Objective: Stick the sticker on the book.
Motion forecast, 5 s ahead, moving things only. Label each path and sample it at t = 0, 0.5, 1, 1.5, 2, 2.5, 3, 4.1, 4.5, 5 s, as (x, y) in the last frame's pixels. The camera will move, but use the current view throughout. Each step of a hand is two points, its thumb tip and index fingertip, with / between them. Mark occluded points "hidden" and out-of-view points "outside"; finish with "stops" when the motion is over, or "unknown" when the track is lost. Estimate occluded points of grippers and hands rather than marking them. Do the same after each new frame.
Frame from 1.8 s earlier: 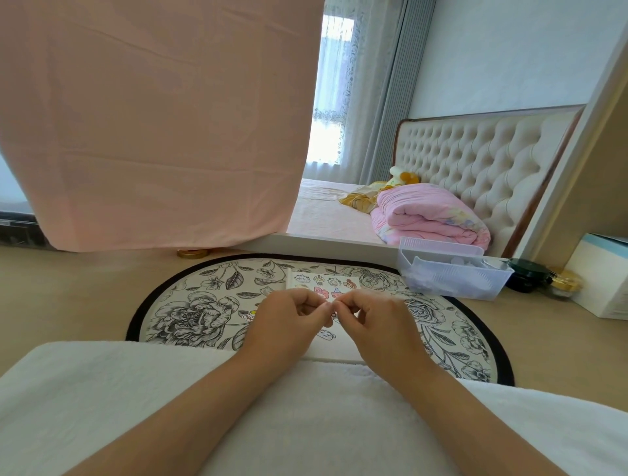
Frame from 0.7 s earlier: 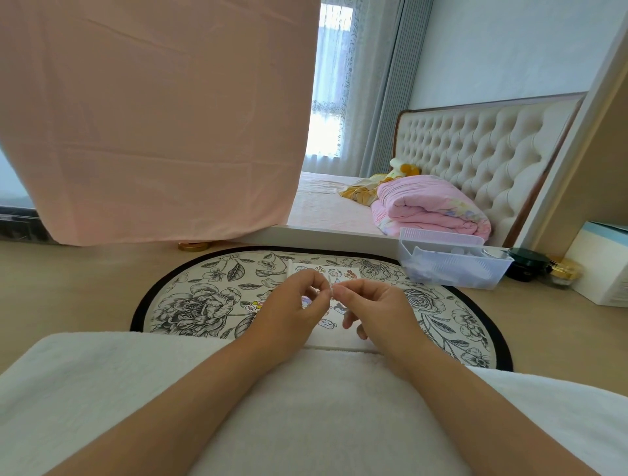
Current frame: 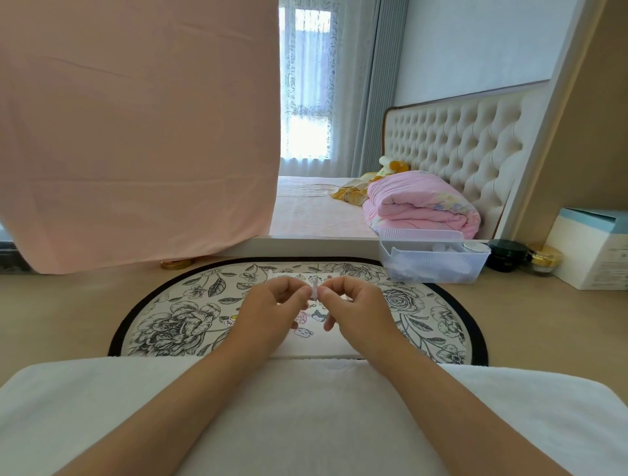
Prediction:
white cartoon dog sticker: (314, 292) (352, 258) (356, 261) (342, 276) (323, 275) (313, 290) (313, 307) (323, 332) (324, 333) (328, 335)
translucent sticker backing: (316, 293) (358, 258) (402, 243) hidden hidden hidden hidden hidden hidden hidden
left hand: (308, 288)/(314, 295) (341, 254)/(346, 264) (347, 259)/(352, 269) (328, 278)/(337, 287) (312, 283)/(318, 290) (303, 294)/(304, 299) (305, 307)/(303, 312) (311, 328)/(315, 310) (311, 332)/(324, 328) (316, 335)/(338, 327)
right hand: (320, 287)/(318, 296) (367, 251)/(367, 258) (409, 235)/(405, 233) (340, 283)/(339, 273) (328, 276)/(324, 280) (327, 286)/(319, 284) (318, 307)/(320, 312) (324, 321)/(332, 334) (323, 325)/(334, 329) (333, 339)/(327, 335)

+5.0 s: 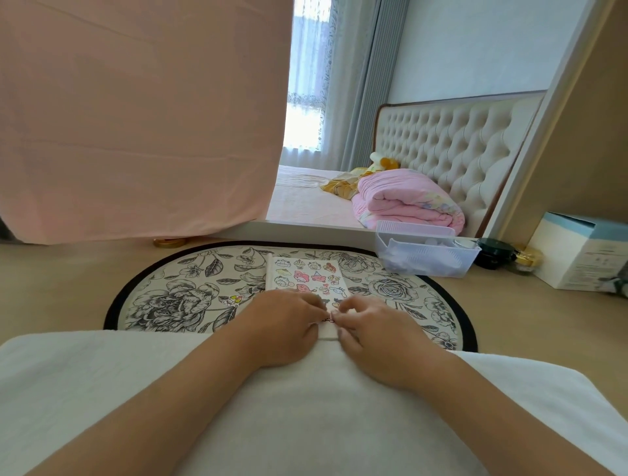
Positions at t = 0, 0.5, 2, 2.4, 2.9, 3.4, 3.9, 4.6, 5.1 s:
yellow cartoon sticker: (234, 299) (234, 299) (234, 299) (234, 299) (234, 294) (234, 288) (234, 282) (309, 290) (330, 288)
left hand: (319, 317)/(340, 311) (321, 328)/(335, 318) (324, 331)/(330, 313) (324, 333)/(331, 315) (244, 277)/(251, 274) (210, 285)/(215, 273) (227, 282)/(241, 279) (307, 289)/(312, 287) (330, 284)/(329, 285)
right hand: (336, 321)/(328, 318) (340, 326)/(323, 302) (342, 331)/(332, 319) (346, 328)/(340, 325) (308, 295)/(299, 285) (220, 299)/(233, 295) (228, 286)/(234, 283) (313, 288)/(312, 286) (335, 284)/(331, 280)

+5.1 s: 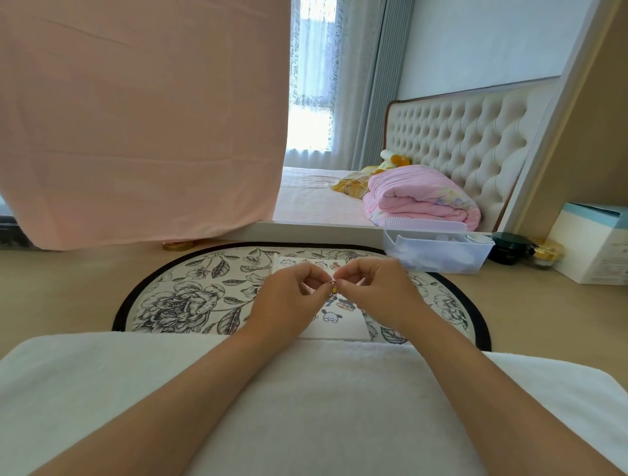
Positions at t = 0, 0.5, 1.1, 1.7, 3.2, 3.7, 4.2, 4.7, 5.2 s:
yellow cartoon sticker: (334, 288) (329, 293) (321, 290) (323, 295) (322, 289) (321, 287) (321, 287) (319, 283) (350, 257)
left hand: (332, 284)/(332, 284) (326, 288)/(327, 290) (317, 287)/(322, 296) (318, 291)/(320, 301) (318, 285)/(314, 277) (321, 284)/(322, 297) (319, 286)/(319, 295) (318, 284)/(317, 293) (338, 263)/(338, 270)
right hand: (338, 283)/(333, 279) (332, 287)/(329, 288) (325, 283)/(327, 290) (326, 286)/(328, 297) (331, 280)/(327, 295) (324, 284)/(320, 290) (327, 284)/(321, 292) (325, 282)/(323, 284) (391, 234)/(389, 242)

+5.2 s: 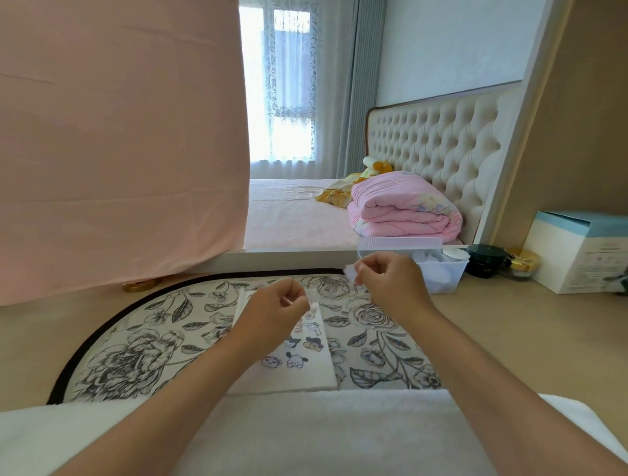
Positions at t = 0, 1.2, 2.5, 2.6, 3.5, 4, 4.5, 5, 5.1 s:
yellow cartoon sticker: (311, 295) (306, 323) (319, 350) (317, 357) (317, 368) stops
left hand: (302, 300)/(303, 308) (298, 314)/(303, 327) (300, 354)/(306, 328) (302, 354)/(308, 328) (302, 377)/(319, 373) (298, 383)/(318, 372) (318, 396)/(326, 372) (312, 392)/(329, 367) (315, 390)/(330, 369)
right hand: (358, 262)/(356, 272) (308, 320)/(311, 323) (321, 346)/(336, 361) (318, 355)/(341, 369) (317, 358)/(324, 325) (324, 382)/(314, 343) (323, 372)/(313, 339) (334, 383)/(320, 364) (330, 381)/(317, 355)

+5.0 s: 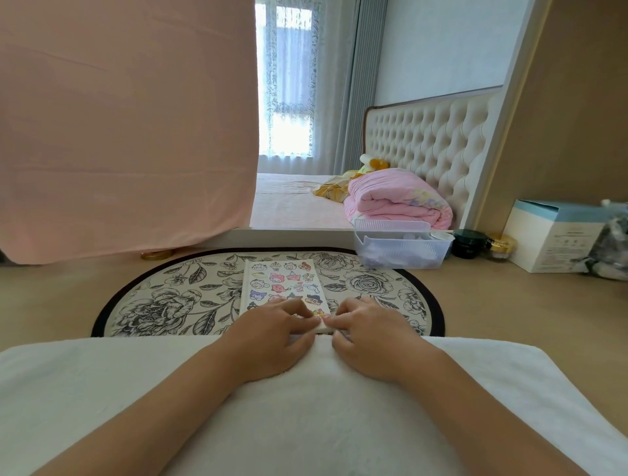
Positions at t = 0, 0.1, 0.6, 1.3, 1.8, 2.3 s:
left hand: (315, 330)/(329, 317) (317, 331)/(329, 318) (314, 327)/(329, 314) (280, 274)/(285, 251) (277, 277)/(278, 257) (279, 285)/(280, 264)
right hand: (333, 327)/(321, 316) (330, 326)/(318, 309) (329, 325)/(316, 313) (309, 283)/(310, 259) (284, 277)/(289, 258) (282, 288)/(283, 267)

